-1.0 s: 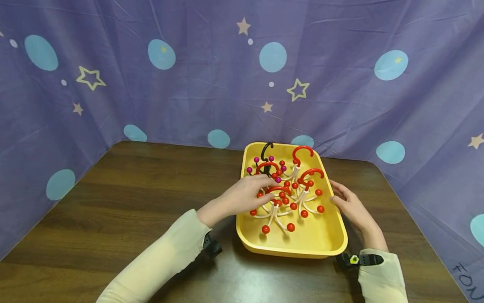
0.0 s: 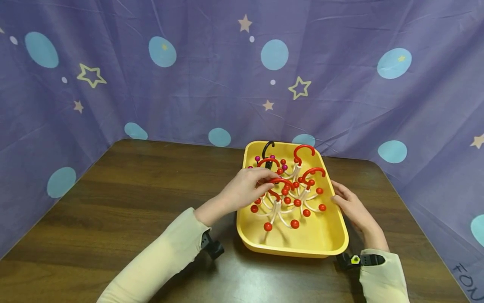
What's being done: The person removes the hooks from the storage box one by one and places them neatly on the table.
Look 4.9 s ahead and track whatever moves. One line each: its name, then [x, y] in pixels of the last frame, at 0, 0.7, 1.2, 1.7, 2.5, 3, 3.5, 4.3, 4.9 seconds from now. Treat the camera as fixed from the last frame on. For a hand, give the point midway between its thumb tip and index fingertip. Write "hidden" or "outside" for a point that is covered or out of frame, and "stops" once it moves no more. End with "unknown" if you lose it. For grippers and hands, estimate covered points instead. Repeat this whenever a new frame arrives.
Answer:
white multi-prong hanger with red hook and balls: [277, 207] [272, 197] [256, 184] [237, 171] [222, 159] [223, 156] [224, 156] [224, 162] [225, 162]
left hand: [272, 182] [264, 170] [245, 156] [225, 144] [213, 133] [213, 132] [211, 131] [214, 138] [215, 137]

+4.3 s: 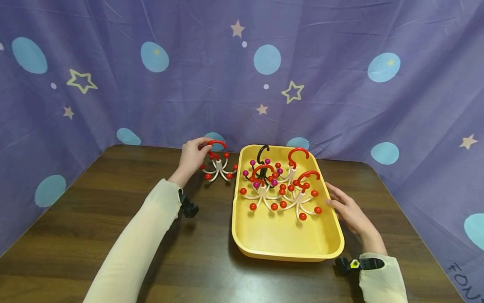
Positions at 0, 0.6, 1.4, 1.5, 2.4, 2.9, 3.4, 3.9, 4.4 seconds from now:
white multi-prong hanger with red hook and balls: [262, 191] [262, 191] [262, 191] [262, 191] [262, 191] [262, 191] [262, 189] [259, 181] [243, 177]
left hand: [208, 143] [209, 142] [229, 146] [233, 149] [259, 167] [259, 169] [259, 165] [253, 152] [237, 146]

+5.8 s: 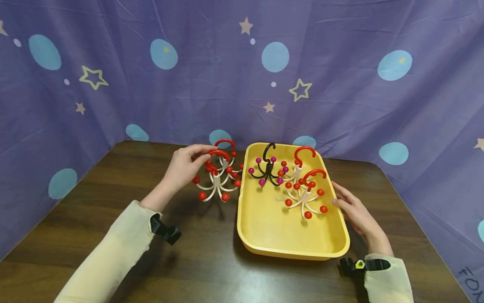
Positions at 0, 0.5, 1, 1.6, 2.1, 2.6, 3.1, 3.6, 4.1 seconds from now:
left hand: [209, 151] [208, 157] [209, 160] [212, 160] [229, 154] [253, 150] [260, 148] [265, 149] [265, 148]

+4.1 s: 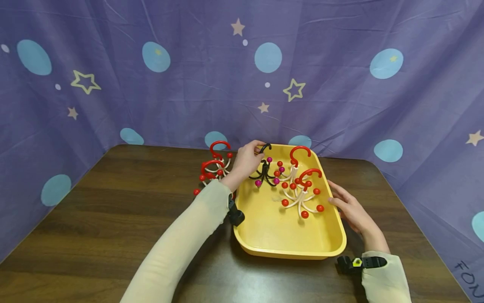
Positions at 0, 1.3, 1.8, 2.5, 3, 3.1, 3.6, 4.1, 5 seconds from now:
black multi-prong hanger with magenta balls: [265, 169] [264, 163] [262, 164] [258, 172] [247, 175] [245, 174] [230, 179] [217, 188] [209, 206]
left hand: [260, 148] [258, 141] [257, 140] [253, 144] [241, 145] [239, 144] [222, 147] [207, 157] [200, 177]

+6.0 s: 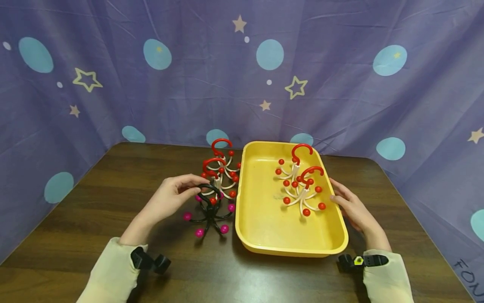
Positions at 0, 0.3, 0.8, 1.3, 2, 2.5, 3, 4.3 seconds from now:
left hand: [199, 186] [201, 186] [202, 185] [209, 180] [253, 167] [287, 167] [301, 166] [305, 167]

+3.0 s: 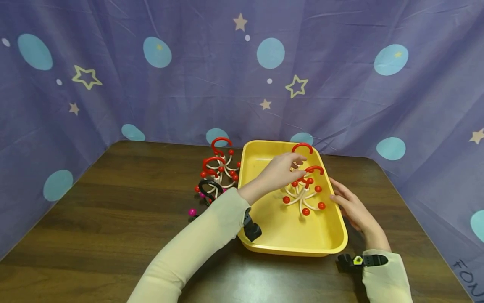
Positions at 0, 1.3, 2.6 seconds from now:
white multi-prong hanger with red hook and balls: [303, 193] [302, 191] [280, 162]
left hand: [301, 166] [305, 166] [275, 130]

